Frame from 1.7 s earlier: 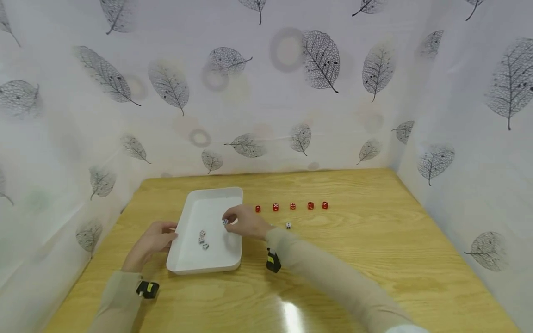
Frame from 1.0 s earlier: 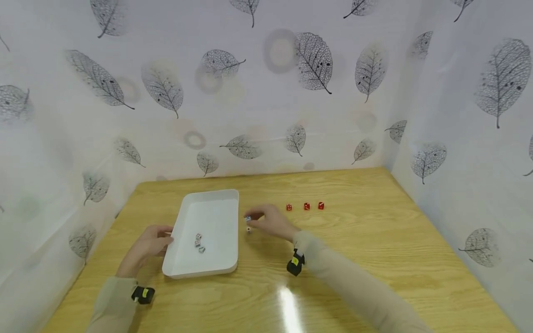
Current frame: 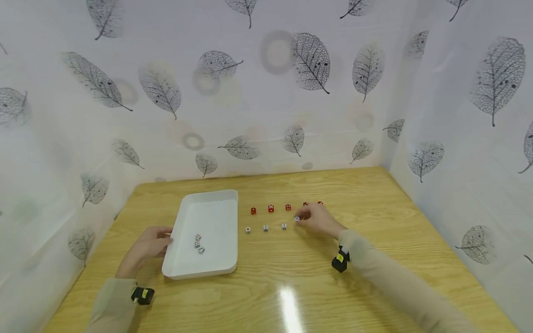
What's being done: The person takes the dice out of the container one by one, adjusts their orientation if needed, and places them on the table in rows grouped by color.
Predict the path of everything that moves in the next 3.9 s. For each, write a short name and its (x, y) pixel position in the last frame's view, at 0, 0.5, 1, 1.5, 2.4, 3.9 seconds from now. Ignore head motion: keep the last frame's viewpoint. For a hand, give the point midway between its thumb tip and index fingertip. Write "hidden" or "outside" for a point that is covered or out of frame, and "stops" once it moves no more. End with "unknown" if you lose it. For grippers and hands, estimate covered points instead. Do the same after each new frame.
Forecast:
right hand: (295, 222) (300, 226) (299, 227) (292, 217) (230, 220) (199, 253)

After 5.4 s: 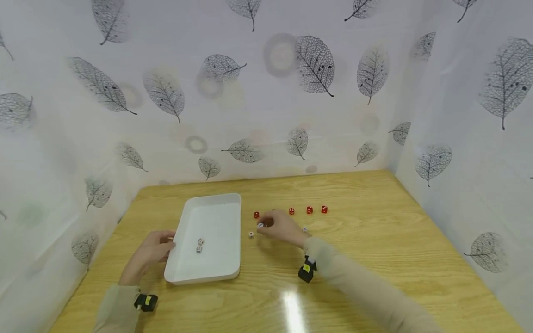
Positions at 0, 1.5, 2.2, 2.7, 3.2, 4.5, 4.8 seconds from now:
small white die: (261, 226) (315, 222) (319, 228) hidden hidden (320, 229) (320, 229)
right hand: (257, 228) (312, 224) (316, 230) (312, 226) (274, 222) (207, 237) (202, 241)

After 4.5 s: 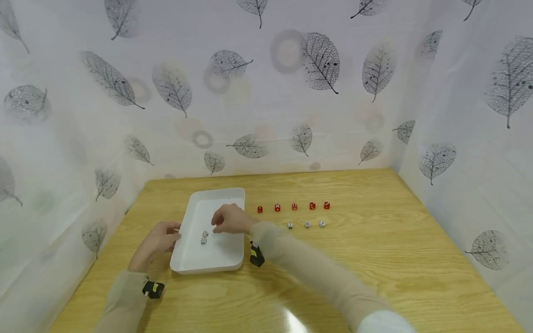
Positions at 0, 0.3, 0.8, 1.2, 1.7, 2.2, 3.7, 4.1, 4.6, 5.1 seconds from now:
small white die: (205, 234) (205, 234) (205, 234) (208, 231) (212, 227) (221, 221) (286, 217) (309, 210) (334, 213) (338, 221)
right hand: (212, 230) (207, 234) (205, 235) (208, 239) (209, 231) (218, 224) (283, 219) (306, 212) (331, 215) (337, 224)

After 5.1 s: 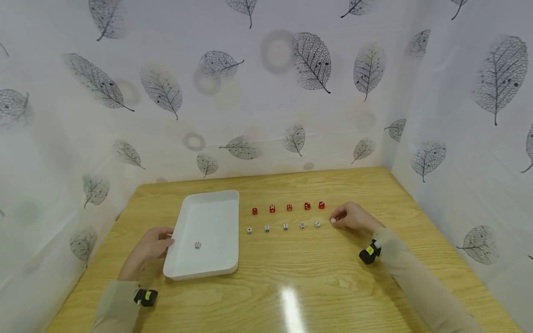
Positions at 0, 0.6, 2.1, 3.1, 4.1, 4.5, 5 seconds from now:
right hand: (331, 223) (330, 220) (254, 218) (206, 239) (202, 252) (205, 252) (204, 242)

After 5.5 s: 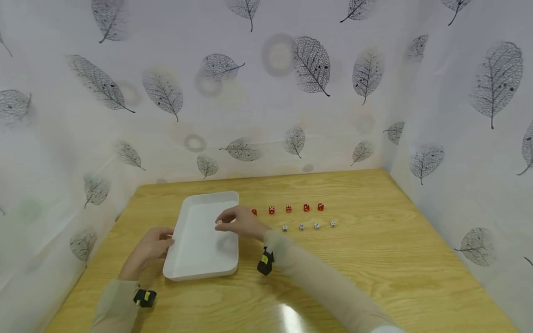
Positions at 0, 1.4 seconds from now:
small white die: (219, 223) (305, 212)
right hand: (215, 228) (302, 214)

